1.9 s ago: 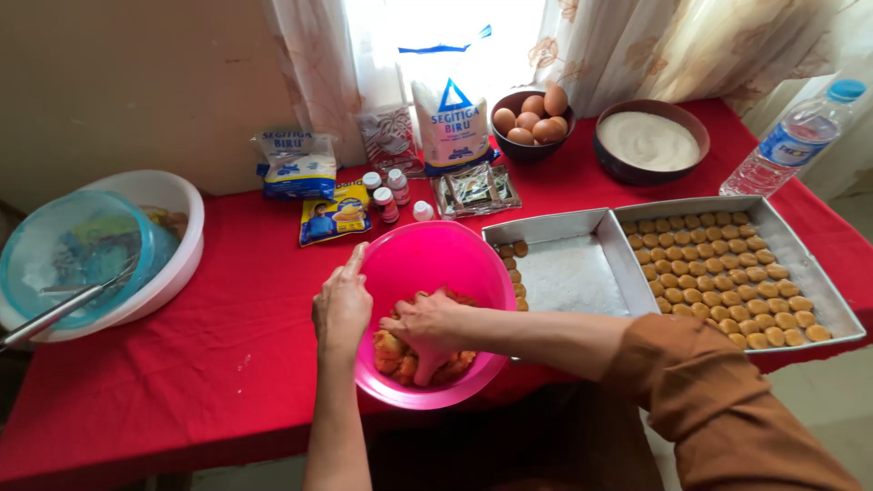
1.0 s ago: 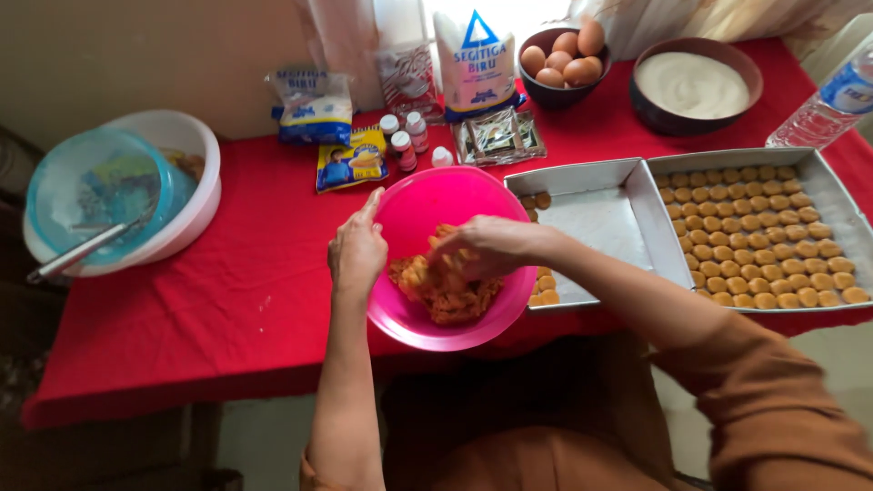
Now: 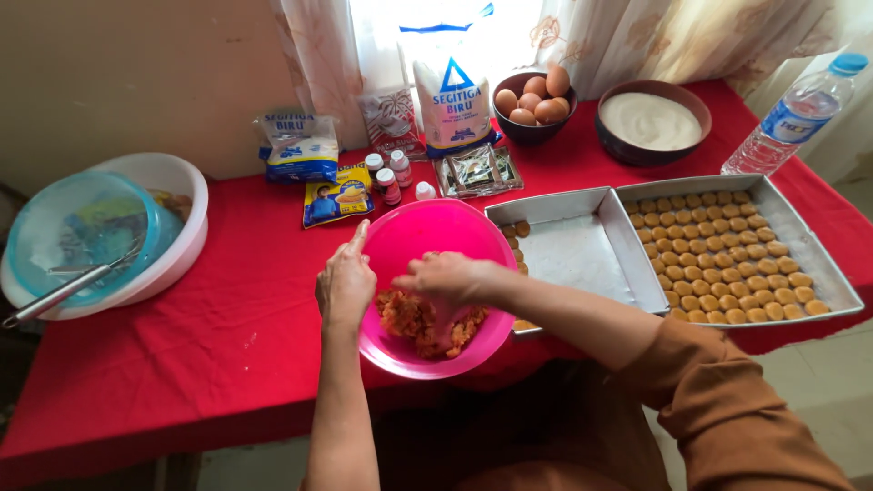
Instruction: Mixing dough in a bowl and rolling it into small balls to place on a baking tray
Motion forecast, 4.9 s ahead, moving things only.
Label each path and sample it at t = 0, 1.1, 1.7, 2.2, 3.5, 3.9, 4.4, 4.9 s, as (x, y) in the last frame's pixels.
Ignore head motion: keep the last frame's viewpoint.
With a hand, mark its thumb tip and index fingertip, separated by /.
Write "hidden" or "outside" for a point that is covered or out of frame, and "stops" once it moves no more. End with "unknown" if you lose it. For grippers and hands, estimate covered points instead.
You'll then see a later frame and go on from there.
mass of orange-brown dough: (428, 319) (438, 301) (437, 307) (438, 305) (443, 305) stops
left hand: (359, 259)/(367, 223) (363, 260)/(369, 221) (363, 260)/(365, 221) (364, 259)/(365, 220) (422, 268)/(392, 240) (423, 282)/(414, 251) (419, 285)/(411, 267) (416, 287)/(414, 264)
right hand: (448, 338)/(403, 291) (415, 270)/(404, 256) (415, 294)/(402, 252) (412, 269)/(419, 258) (392, 252)/(391, 239) (420, 262)/(420, 256) (425, 234)/(416, 230) (427, 237)/(423, 235)

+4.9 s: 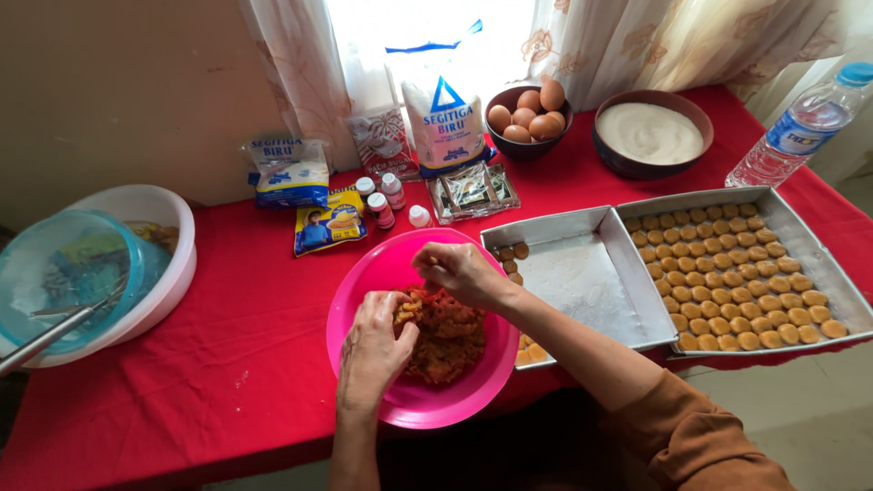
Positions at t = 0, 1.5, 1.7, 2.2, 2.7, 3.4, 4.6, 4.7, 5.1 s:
left hand: (409, 326)/(406, 300) (408, 312)/(399, 304) (405, 311)/(403, 303) (416, 317)/(405, 319) (401, 317)/(404, 305) (414, 316)/(408, 313) stops
right hand: (419, 272)/(416, 269) (408, 293)/(393, 292) (408, 305)/(398, 290) (417, 272)/(406, 273) (413, 280)/(406, 275) (421, 275)/(415, 273) (411, 271)/(413, 269) (412, 270)/(415, 266) (413, 287)/(414, 269)

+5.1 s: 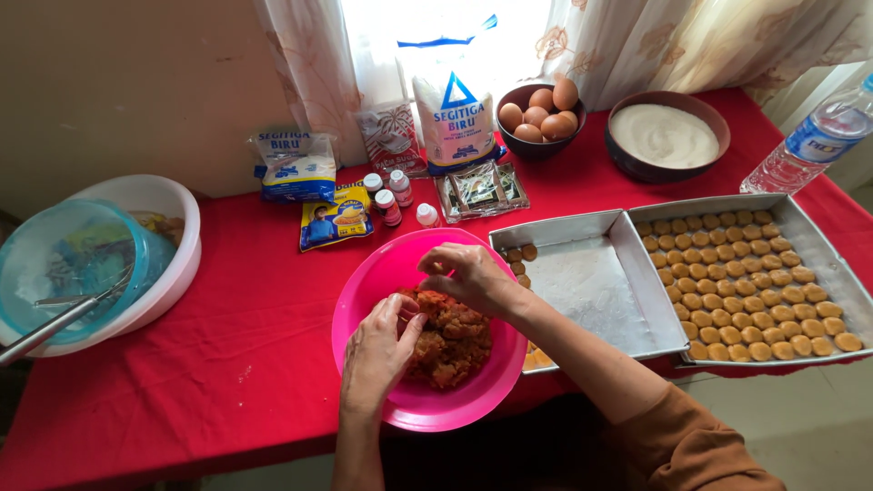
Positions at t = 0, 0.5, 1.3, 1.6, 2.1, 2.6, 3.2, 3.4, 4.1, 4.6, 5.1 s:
left hand: (422, 318)/(413, 313) (423, 320)/(415, 316) (424, 318)/(415, 315) (424, 319)/(414, 314) (415, 315)/(411, 306) (420, 316)/(414, 312) (418, 313)/(413, 303) (405, 301)/(384, 271) (336, 279)/(390, 241) (308, 274)/(374, 234) (394, 266)/(470, 247)
right hand: (421, 287)/(422, 269) (423, 295)/(427, 277) (422, 286)/(427, 269) (435, 244)/(429, 248) (430, 269)/(416, 264) (430, 273)/(420, 266) (425, 274)/(422, 271) (429, 258)/(420, 257) outside/(360, 366) (431, 465)/(390, 327) (431, 382)/(411, 253)

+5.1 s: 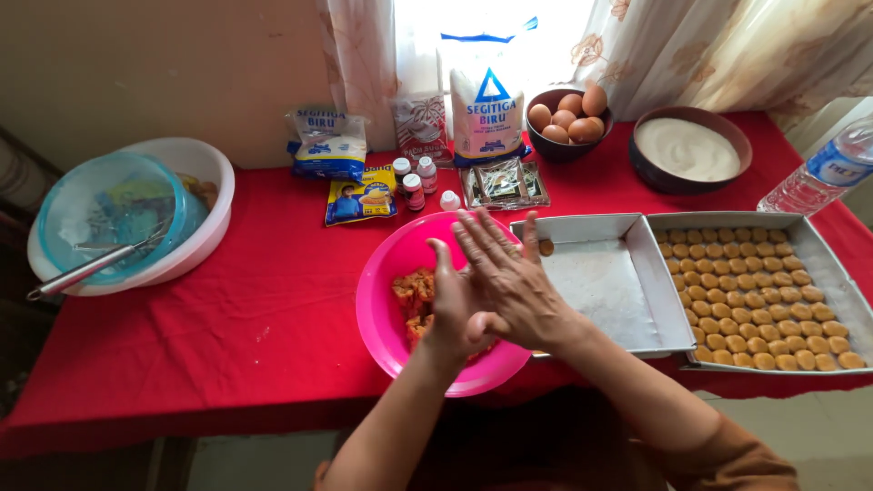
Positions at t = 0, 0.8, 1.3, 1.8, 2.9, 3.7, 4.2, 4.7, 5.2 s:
mass of orange-brown dough: (423, 307) (423, 307) (423, 307) (423, 307) (423, 307) (459, 322) (461, 325) stops
small dough ball: hidden (451, 277) (450, 283) (543, 243) hidden (560, 260) stops
left hand: (431, 241)/(504, 232) (390, 231)/(444, 204) (371, 235)/(431, 200) (484, 297)/(450, 236) (452, 310)/(436, 282) (440, 309)/(432, 285) (444, 308)/(434, 284) (432, 287)/(439, 260) (452, 291)/(442, 250)
right hand: (465, 347)/(455, 227) (468, 372)/(440, 275) (472, 349)/(449, 262) (541, 241)/(543, 235) (495, 245)/(500, 206) (460, 319)/(445, 275) (450, 316)/(436, 270) (456, 301)/(445, 286) (456, 268)/(460, 260)

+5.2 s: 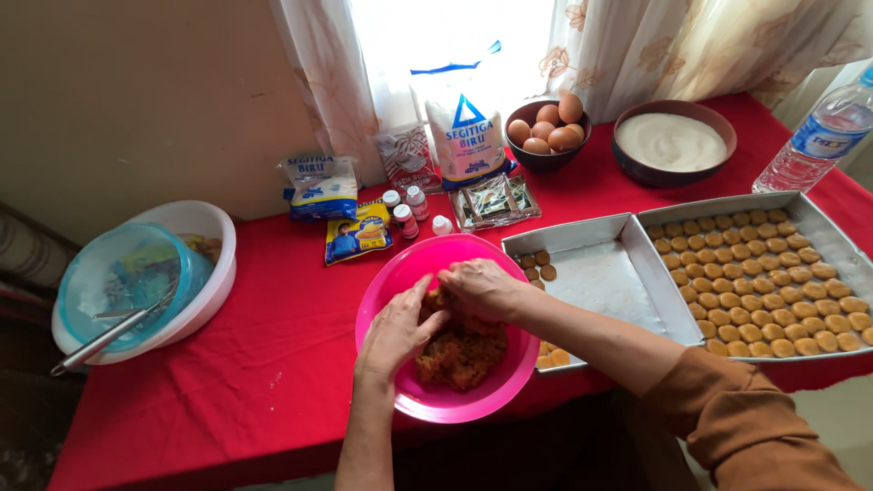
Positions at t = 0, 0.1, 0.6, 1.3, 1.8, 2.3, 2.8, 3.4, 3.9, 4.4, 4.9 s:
small piece of dough: hidden hidden hidden (420, 284) (416, 292) (418, 288) (420, 285) (420, 292) (430, 283) (439, 273) (438, 272)
left hand: (445, 316)/(432, 276) (440, 314)/(436, 282) (435, 320)/(428, 289) (430, 297)/(425, 269) (430, 297)/(428, 290) (438, 309)/(434, 295) (441, 300)/(425, 283) (428, 298)/(424, 295) (437, 305)/(438, 304) (432, 309)/(435, 291) (434, 302)/(432, 275)
right hand: (446, 293)/(450, 284) (448, 297)/(446, 289) (446, 278)/(433, 272) (425, 284)/(423, 282) (430, 266)/(423, 269) (429, 273)/(425, 267) (425, 287)/(423, 281) (423, 288)/(424, 287) (433, 269)/(425, 259) (434, 269)/(434, 273) (427, 287)/(435, 278)

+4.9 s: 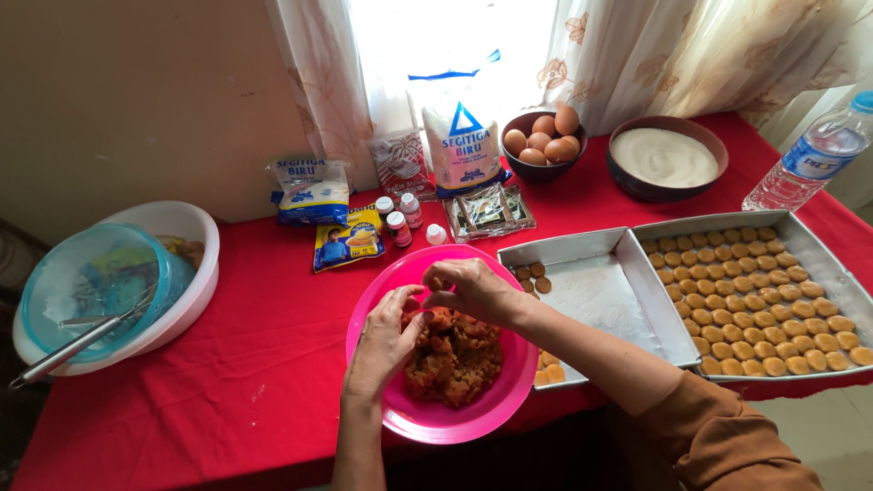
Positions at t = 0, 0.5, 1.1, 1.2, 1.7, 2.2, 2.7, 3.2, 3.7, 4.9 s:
left hand: (429, 313)/(426, 285) (432, 312)/(427, 293) (433, 314)/(431, 295) (432, 315)/(431, 296) (434, 316)/(431, 297) (435, 316)/(430, 297) (432, 316)/(429, 296) (433, 316)/(429, 297) (434, 315)/(432, 303) (430, 313)/(425, 287)

